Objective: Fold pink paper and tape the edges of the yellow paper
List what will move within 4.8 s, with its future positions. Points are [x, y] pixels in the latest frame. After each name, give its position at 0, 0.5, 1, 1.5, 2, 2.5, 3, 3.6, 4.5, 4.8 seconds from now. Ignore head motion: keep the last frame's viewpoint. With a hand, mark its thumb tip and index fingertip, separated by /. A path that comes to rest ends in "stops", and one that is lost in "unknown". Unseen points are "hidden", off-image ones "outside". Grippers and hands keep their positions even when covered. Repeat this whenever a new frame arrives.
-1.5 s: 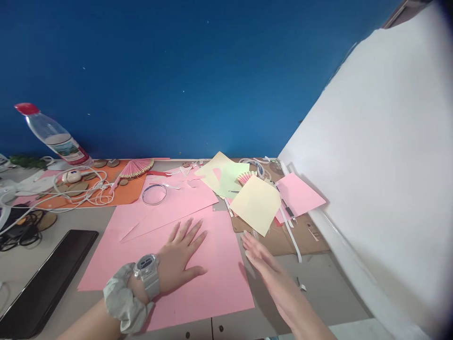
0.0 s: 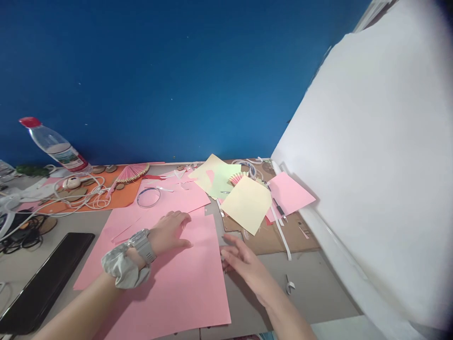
large pink paper sheet: [166, 269] [191, 241] [184, 231] [189, 226] [203, 242] [211, 228] [199, 213] [203, 214] [206, 213] [202, 212]
left hand: [192, 241]/[191, 223] [170, 212]/[168, 217] [153, 204]/[149, 217] [153, 214]/[150, 229] [213, 264]/[218, 220] [218, 221]/[212, 231] [191, 218]/[199, 219] [183, 214]/[200, 219] [184, 219]/[198, 227] [197, 213]/[203, 220]
right hand: [225, 248]/[222, 236] [247, 225]/[244, 229] [222, 255]/[212, 249] [229, 236]/[229, 249] [222, 251]/[219, 261] [227, 228]/[221, 228] [208, 212]/[199, 208] [202, 212]/[201, 207] [202, 207]/[208, 216] [212, 203]/[207, 212]

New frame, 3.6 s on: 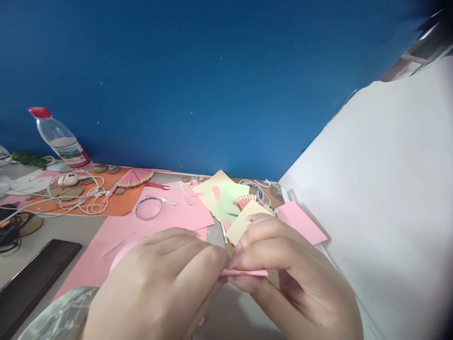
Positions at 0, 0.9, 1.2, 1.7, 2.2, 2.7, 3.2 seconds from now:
large pink paper sheet: [230, 273] [234, 272] [228, 269] [224, 295] [213, 279] [210, 266] [216, 264]
left hand: [201, 264]/[221, 272] [202, 269]/[219, 284] [218, 264]/[223, 272] [219, 258]/[224, 254] [189, 205]/[188, 217] [192, 182]/[189, 193] [187, 185]/[183, 194]
right hand: [231, 274]/[236, 273] [232, 267]/[245, 289] [247, 265]/[245, 283] [249, 253]/[258, 274] [260, 250]/[288, 276] [254, 218]/[274, 237] [265, 221]/[281, 247]

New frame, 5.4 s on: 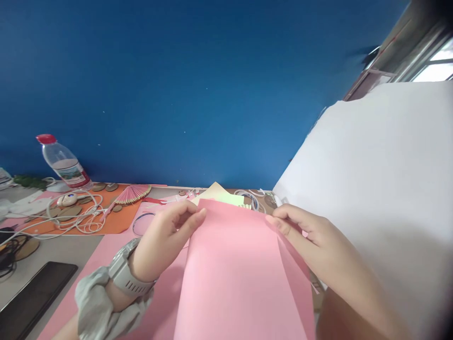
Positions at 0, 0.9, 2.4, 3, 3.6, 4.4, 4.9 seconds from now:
large pink paper sheet: [241, 279] [245, 259] [259, 232] [307, 165] [178, 217] [185, 245] [192, 249]
left hand: [204, 213]/[197, 226] [214, 221]/[209, 232] [196, 214]/[180, 230] [163, 184]/[181, 202] [175, 231]/[179, 228] unknown
right hand: [272, 218]/[278, 235] [292, 204]/[298, 221] [324, 193]/[323, 210] [369, 197]/[361, 194] [227, 226]/[223, 209] [210, 257]/[217, 280] [212, 270]/[220, 293]

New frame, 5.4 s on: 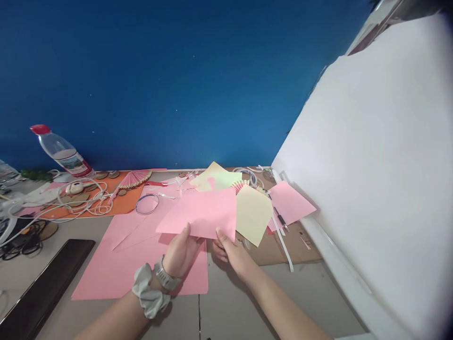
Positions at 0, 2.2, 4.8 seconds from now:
large pink paper sheet: [202, 213] [186, 197] [214, 205]
left hand: [189, 219]/[203, 215] [173, 219]/[173, 223] [179, 221]/[176, 240]
right hand: [219, 227]/[226, 248] [203, 229]/[209, 246] unknown

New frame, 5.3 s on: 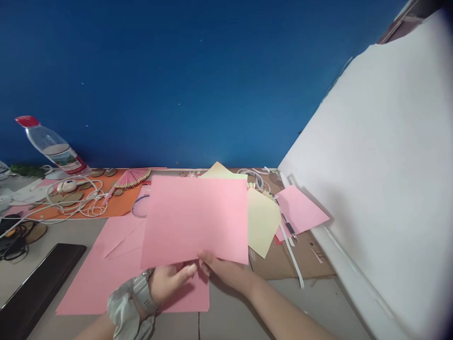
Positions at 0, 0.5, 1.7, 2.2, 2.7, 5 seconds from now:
large pink paper sheet: [197, 218] [179, 225] hidden [206, 212] [222, 205] [194, 206]
left hand: [191, 257]/[191, 261] [187, 241]/[189, 256] unknown
right hand: [204, 247]/[211, 275] [204, 245]/[198, 264] [210, 247]/[204, 255] [214, 236]/[200, 231] [223, 229]/[222, 248] [235, 217]/[237, 228]

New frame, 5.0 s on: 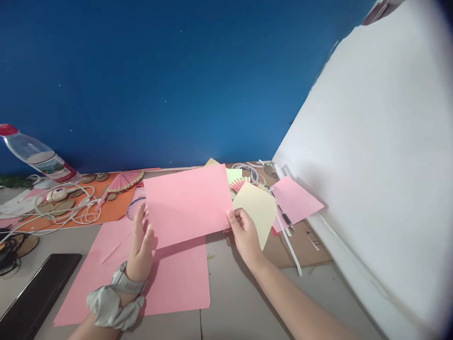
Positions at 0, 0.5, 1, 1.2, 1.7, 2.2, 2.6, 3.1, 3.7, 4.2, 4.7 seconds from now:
large pink paper sheet: [189, 205] [191, 203] [189, 200] [189, 203] [189, 204] [211, 235] [204, 234] [199, 229] [199, 234] [203, 232] [208, 285]
right hand: [230, 212]/[233, 223] [233, 210]/[230, 223] [232, 212]/[225, 212] [232, 211]/[227, 216] [238, 209]/[234, 218] [256, 204]/[254, 214] [238, 212]/[236, 220] [232, 214]/[237, 227] [229, 225]/[225, 222] [236, 221]/[229, 221] [245, 218]/[239, 231]

